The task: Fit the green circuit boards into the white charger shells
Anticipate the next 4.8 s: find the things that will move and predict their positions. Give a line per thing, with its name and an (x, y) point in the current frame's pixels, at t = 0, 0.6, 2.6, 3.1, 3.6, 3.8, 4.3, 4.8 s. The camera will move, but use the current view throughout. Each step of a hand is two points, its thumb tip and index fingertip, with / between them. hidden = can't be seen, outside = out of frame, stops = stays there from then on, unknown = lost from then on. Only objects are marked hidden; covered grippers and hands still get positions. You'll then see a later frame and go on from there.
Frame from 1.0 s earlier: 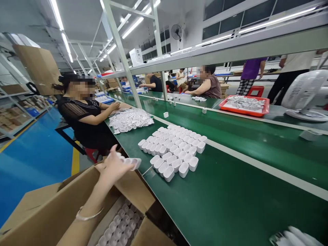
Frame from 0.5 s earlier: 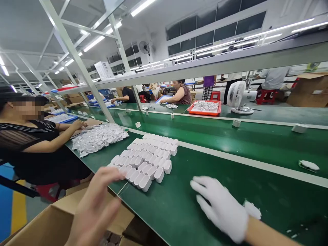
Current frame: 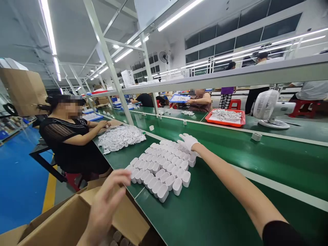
green circuit board with white pad: hidden hidden hidden hidden hidden (288, 202) (297, 208) (309, 215)
right hand: (180, 141)/(181, 137) (145, 148)/(146, 147) unknown

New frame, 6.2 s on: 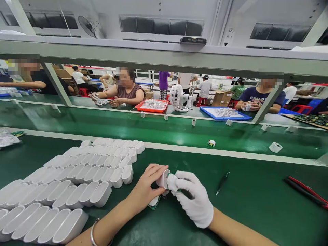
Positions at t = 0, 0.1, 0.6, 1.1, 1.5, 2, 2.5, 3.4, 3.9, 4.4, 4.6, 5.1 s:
white charger shell: (163, 179) (164, 181) (166, 184) (169, 187) (168, 183) (176, 151) (127, 134) stops
white charger shell: hidden hidden hidden hidden hidden hidden hidden (150, 176) (161, 185) (160, 188) (158, 187) (161, 187)
green circuit board with white pad: (172, 182) (171, 182) (170, 184) (170, 188) (169, 184) (175, 150) (182, 137) stops
green circuit board with white pad: (212, 143) (212, 143) (212, 143) (212, 143) (212, 143) (212, 143) (172, 140) (168, 179) (167, 187) (165, 189) (164, 189) (162, 187)
left hand: (165, 185)/(171, 167) (165, 186)/(171, 168) (169, 191)/(172, 171) (167, 192)/(173, 174) (169, 189)/(173, 170) (144, 169)/(144, 157) (144, 170)/(146, 173) (157, 174)/(156, 172) (157, 184)/(170, 171) (157, 183)/(168, 177) (163, 185)/(166, 176) (168, 190)/(169, 177)
right hand: (177, 189)/(174, 183) (177, 189)/(174, 183) (176, 199)/(173, 178) (177, 192)/(175, 167) (171, 184)/(168, 174) (178, 152)/(179, 146) (176, 140)/(177, 132) (170, 188)/(174, 170) (171, 194)/(169, 182) (168, 196)/(164, 187) (176, 208)/(178, 182) (178, 195)/(182, 170)

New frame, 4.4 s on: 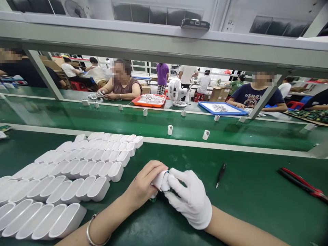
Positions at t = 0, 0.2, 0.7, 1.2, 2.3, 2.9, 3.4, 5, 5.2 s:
white charger shell: (160, 180) (158, 179) (162, 179) (165, 188) (191, 136) stops
white charger shell: hidden hidden hidden hidden hidden (155, 158) (157, 162) (164, 176) (163, 176)
green circuit board with white pad: (166, 182) (165, 181) (163, 179) (168, 188) (191, 134) stops
green circuit board with white pad: (164, 182) (164, 182) (164, 182) (164, 182) (164, 182) (163, 180) (176, 179) hidden (170, 178)
left hand: (156, 176)/(168, 170) (162, 178)/(166, 169) (168, 183)/(168, 170) (171, 189)/(170, 183) (139, 162)/(138, 148) (158, 162)/(156, 151) (160, 167)/(159, 153) (166, 179)/(171, 166) (165, 178)/(171, 167)
right hand: (167, 188)/(164, 180) (177, 200)/(179, 174) (179, 187)/(182, 163) (166, 191)/(167, 169) (140, 144)/(136, 144) (164, 189)/(161, 179) (180, 188)/(173, 164) unknown

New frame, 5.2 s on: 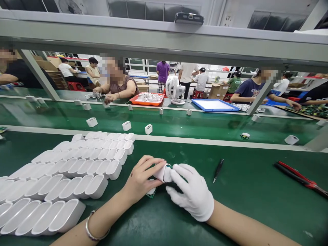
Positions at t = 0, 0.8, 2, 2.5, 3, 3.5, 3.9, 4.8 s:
white charger shell: (160, 172) (159, 165) (160, 167) (161, 170) (162, 174) (166, 175) (169, 170) (189, 130)
green circuit board with white pad: (168, 174) (170, 177) (189, 152) (172, 171) (169, 175) (167, 175) (174, 168) (190, 128)
green circuit board with white pad: (245, 135) (245, 135) (245, 135) (245, 135) (245, 135) (245, 135) (245, 135) (171, 133)
left hand: (163, 174)/(168, 163) (160, 168)/(162, 156) (162, 172)/(164, 158) (161, 172)/(166, 161) (162, 175)/(168, 165) (166, 182)/(167, 164) (166, 175)/(162, 152) (154, 165)/(153, 167)
right hand: (172, 187)/(170, 171) (171, 180)/(170, 171) (191, 158)/(191, 153) (176, 175)/(171, 174) (173, 181)/(167, 167) (171, 192)/(175, 165) (170, 168)/(169, 156) (172, 135)/(174, 131)

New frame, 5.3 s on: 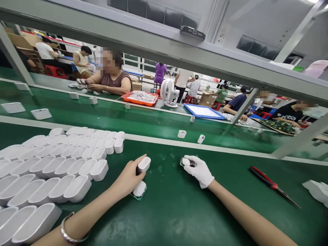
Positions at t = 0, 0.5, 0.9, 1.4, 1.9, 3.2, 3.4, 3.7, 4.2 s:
white charger shell: (144, 165) (159, 179) (157, 203) (157, 211) (157, 207) (166, 209) (165, 206) (168, 206) (173, 192)
green circuit board with white pad: (185, 162) (185, 177) (182, 199) (177, 202) (171, 199) (185, 193) (183, 195) (187, 205) (188, 194)
left hand: (145, 172)/(146, 155) (159, 189)/(164, 168) (152, 208)/(163, 201) (153, 212)/(157, 209) (151, 213)/(160, 207) (174, 220)/(170, 195) (172, 217)/(167, 193) (173, 222)/(169, 199) (172, 207)/(173, 178)
right hand: (184, 168)/(183, 158) (181, 186)/(182, 170) (179, 213)/(178, 198) (174, 214)/(168, 206) (172, 215)/(167, 200) (170, 200)/(166, 192) (183, 184)/(167, 180) (180, 185)/(163, 180) (182, 186)/(167, 182)

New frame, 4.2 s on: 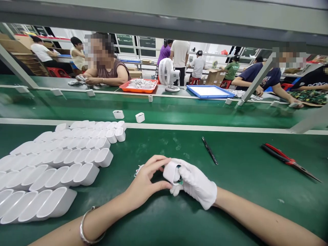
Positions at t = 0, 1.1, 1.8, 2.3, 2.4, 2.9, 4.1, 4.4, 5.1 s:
green circuit board with white pad: (177, 175) (171, 174) (171, 175) (171, 175) (171, 175) (172, 175) (172, 176) (172, 175) (167, 174)
black tweezers: (210, 150) (184, 163) (185, 165) (185, 164) (185, 165) (186, 165) (183, 166) (184, 166) (198, 162)
left hand: (173, 187)/(173, 160) (169, 183)/(171, 159) (169, 183)/(172, 163) (169, 184)/(172, 162) (169, 184)/(172, 162) (170, 184)/(172, 162) (170, 185)/(172, 162) (170, 184)/(171, 161) (139, 146)/(143, 132)
right hand: (180, 167)/(167, 164) (195, 161)/(191, 163) (195, 163)/(196, 171) (195, 163)/(198, 171) (195, 163)/(199, 172) (197, 163)/(197, 170) (192, 164)/(188, 169) (193, 164)/(189, 169) (172, 186)/(165, 174)

